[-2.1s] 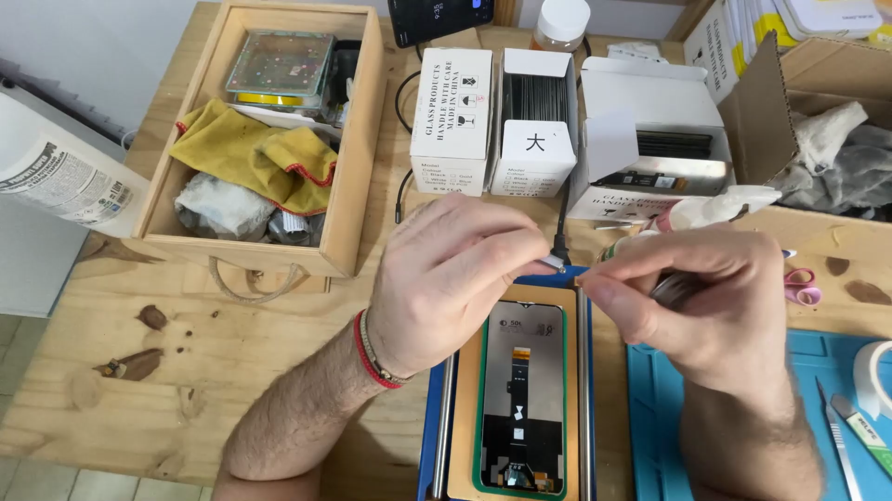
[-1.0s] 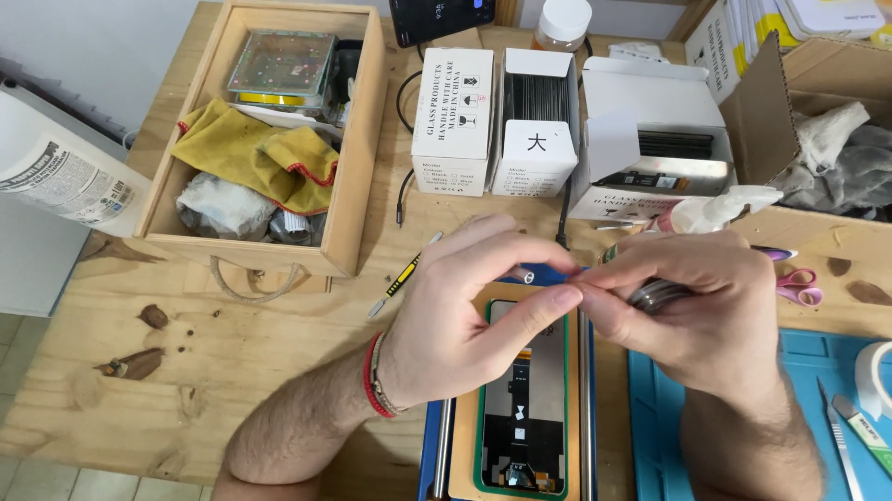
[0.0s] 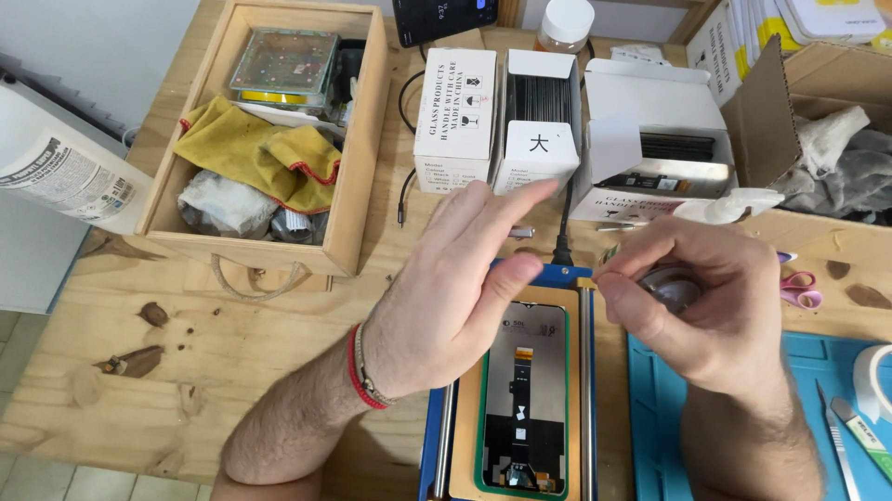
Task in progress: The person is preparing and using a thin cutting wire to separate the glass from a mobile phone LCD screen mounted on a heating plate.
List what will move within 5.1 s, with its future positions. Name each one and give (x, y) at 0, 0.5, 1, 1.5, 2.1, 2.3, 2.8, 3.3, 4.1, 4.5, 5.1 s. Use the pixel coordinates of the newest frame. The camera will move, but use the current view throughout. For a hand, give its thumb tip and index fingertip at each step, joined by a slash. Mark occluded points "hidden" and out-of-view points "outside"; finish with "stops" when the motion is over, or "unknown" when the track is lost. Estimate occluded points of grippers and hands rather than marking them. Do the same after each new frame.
small silver metal wire handle: (520, 232) (551, 247) (558, 254) (559, 257) (558, 258) (556, 255) (561, 261) (509, 269) (509, 267) (543, 242) (563, 267)
left hand: (534, 257)/(553, 181) (522, 226)/(552, 235) (529, 233)/(556, 241) (535, 239)/(558, 246) (526, 234)/(557, 248) (522, 231)/(556, 245) (525, 234)/(561, 252) (563, 268)/(561, 270) (557, 267)/(559, 264) (542, 246)/(545, 234) (559, 267)/(558, 264)
right hand: (604, 278)/(610, 288) (605, 278)/(615, 292) (598, 280)/(611, 294) (592, 287)/(603, 298) (585, 288)/(602, 306) (592, 287)/(608, 301) (592, 284)/(605, 300) (588, 287)/(601, 305) (578, 276)/(582, 274) (600, 278)/(610, 289) (591, 283)/(601, 292)

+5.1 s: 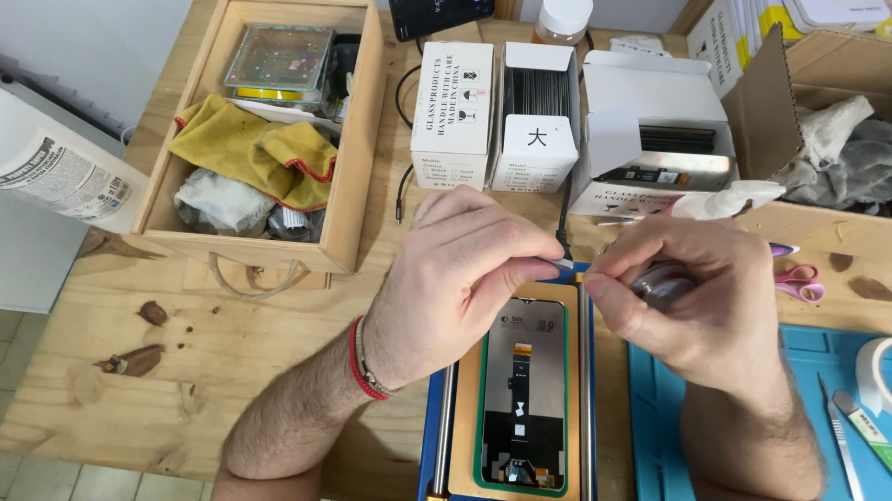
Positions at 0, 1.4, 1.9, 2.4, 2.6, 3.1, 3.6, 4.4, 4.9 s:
small silver metal wire handle: (560, 262) (565, 271) (563, 264) (565, 265) (565, 265) (552, 262) (533, 239) (508, 235) (470, 251)
clear round spool of cutting wire: (663, 285) (646, 291) (632, 297) (635, 297) (638, 295) (636, 292) (583, 283) (571, 263) (571, 254)
left hand: (556, 261)/(555, 258) (562, 276)/(556, 261) (559, 266)/(555, 259) (560, 267)/(556, 260) (561, 271)/(557, 260) (564, 274)/(557, 253) (539, 244)/(538, 242) (548, 255)/(546, 218) (531, 234)/(531, 243)
right hand: (589, 278)/(600, 286) (599, 289)/(598, 281) (625, 272)/(615, 246) (596, 266)/(601, 293) (587, 270)/(602, 299) (584, 271)/(592, 282) (579, 277)/(580, 209) (566, 280)/(651, 186) (579, 250)/(556, 217)

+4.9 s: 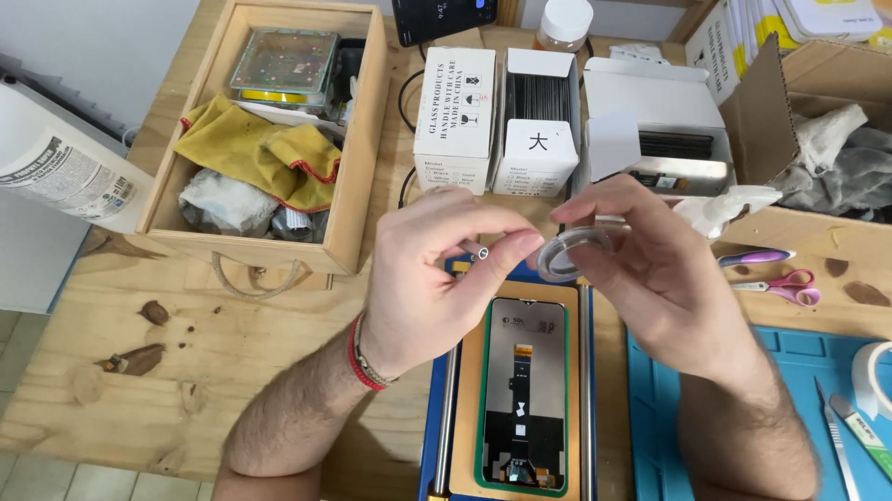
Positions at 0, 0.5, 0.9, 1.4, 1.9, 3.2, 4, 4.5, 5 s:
small silver metal wire handle: (475, 250) (483, 260) (478, 267) (491, 259) (525, 227) (550, 247) (556, 252) stops
clear round spool of cutting wire: (573, 255) (623, 271) (629, 248) (639, 257) (660, 261) (671, 269) (660, 271) (667, 265) (655, 269)
left hand: (535, 234)/(535, 243) (542, 244)/(538, 253) (542, 250)/(537, 256) (544, 246)/(540, 255) (513, 230)/(529, 234) (557, 252)/(554, 235) (561, 255)/(559, 240) stops
right hand: (581, 251)/(558, 218) (637, 252)/(566, 271) (574, 251)/(568, 238) (578, 255)/(581, 260) (593, 253)/(587, 248) (595, 258)/(605, 261) (584, 266)/(595, 260) (592, 253)/(602, 256) (579, 264)/(591, 261)

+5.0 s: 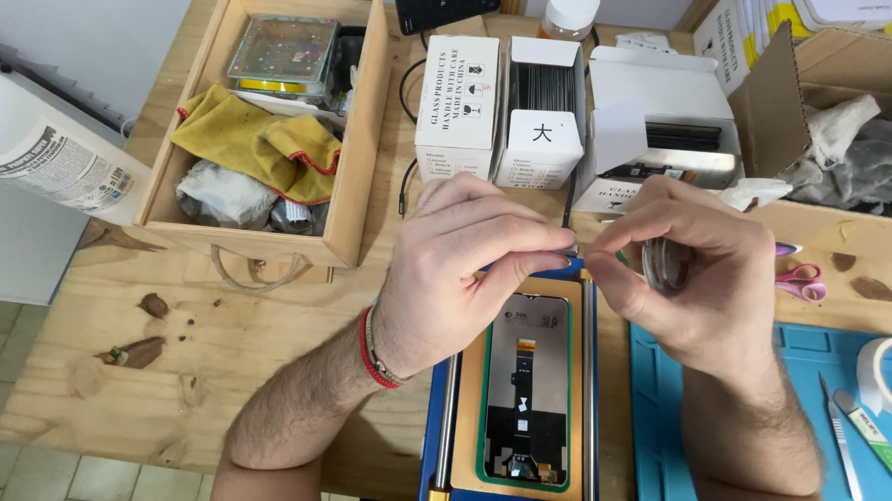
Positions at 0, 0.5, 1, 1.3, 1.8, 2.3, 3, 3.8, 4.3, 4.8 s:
small silver metal wire handle: (564, 250) (560, 245) (566, 252) (566, 255) (564, 249) (552, 235) (556, 246) stops
clear round spool of cutting wire: (663, 264) (665, 271) (662, 271) (659, 271) (674, 267) (692, 264) (677, 259) (692, 260) (674, 263) (679, 264)
left hand: (564, 248)/(567, 239) (564, 247)/(559, 235) (553, 239)/(568, 240) (547, 235)/(568, 243) (552, 238)/(562, 240) (554, 234)/(555, 223) (560, 246)/(561, 235) stops
right hand: (585, 259)/(597, 256) (585, 268)/(596, 259) (582, 267)/(594, 262) (580, 269)/(589, 264) (595, 260)/(607, 261) (614, 252)/(627, 256) (600, 249)/(612, 247) (615, 253)/(630, 253) (596, 252)/(615, 258) (602, 258)/(617, 259)

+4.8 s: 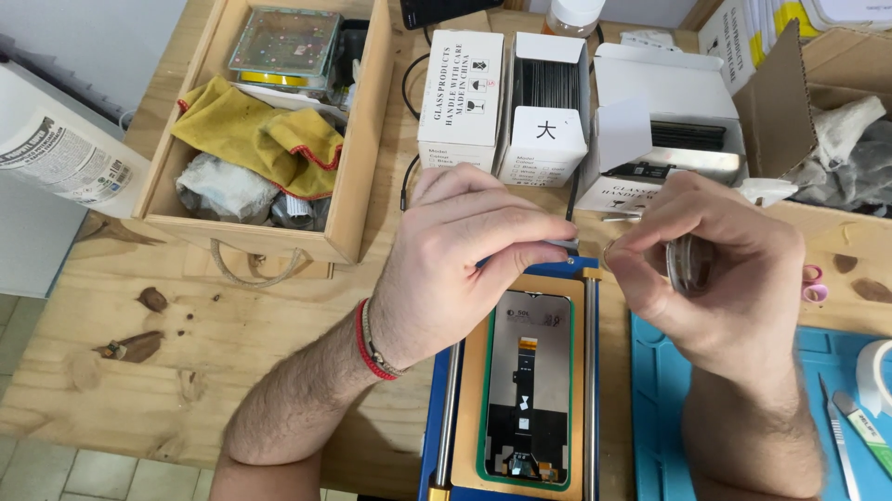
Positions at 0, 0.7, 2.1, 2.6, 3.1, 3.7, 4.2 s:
small silver metal wire handle: (562, 244) (494, 252) (472, 244) (478, 251) (489, 228) (489, 245) (468, 245)
clear round spool of cutting wire: (687, 263) (670, 270) (637, 287) (637, 292) (665, 279) (640, 272) (641, 291)
left hand: (565, 243)/(567, 235) (567, 253)/(581, 250) (558, 252)/(563, 259) (561, 246)/(558, 267) (526, 238)/(552, 228) (556, 251)/(557, 256) (552, 249)/(556, 251)
right hand: (608, 256)/(624, 257) (592, 264)/(604, 265) (553, 264)/(577, 241) (569, 254)/(584, 245) (586, 261)/(607, 248) (566, 281)/(582, 234) (561, 261)/(588, 238)

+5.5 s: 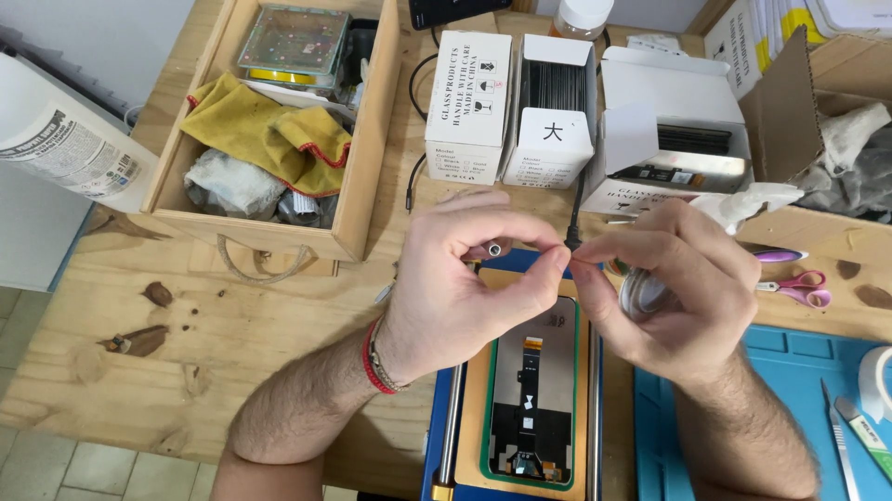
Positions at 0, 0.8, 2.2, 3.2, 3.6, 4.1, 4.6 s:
small silver metal wire handle: (488, 250) (559, 235) (579, 253) (585, 255) (589, 260) (588, 258) (583, 267)
clear round spool of cutting wire: (643, 292) (676, 278) (676, 275) (640, 296) (647, 288) (640, 286) (638, 282)
left hand: (565, 254)/(563, 253) (558, 232)/(564, 228) (562, 241)/(573, 249) (567, 245)/(573, 249) (577, 254)/(579, 252) (577, 251)/(588, 248) (583, 253)/(573, 265)
right hand: (579, 261)/(589, 249) (597, 256)/(613, 245) (611, 300)/(628, 212) (628, 255)/(609, 291) (615, 264)/(603, 293) (579, 306)/(598, 273) (563, 284)/(581, 260)

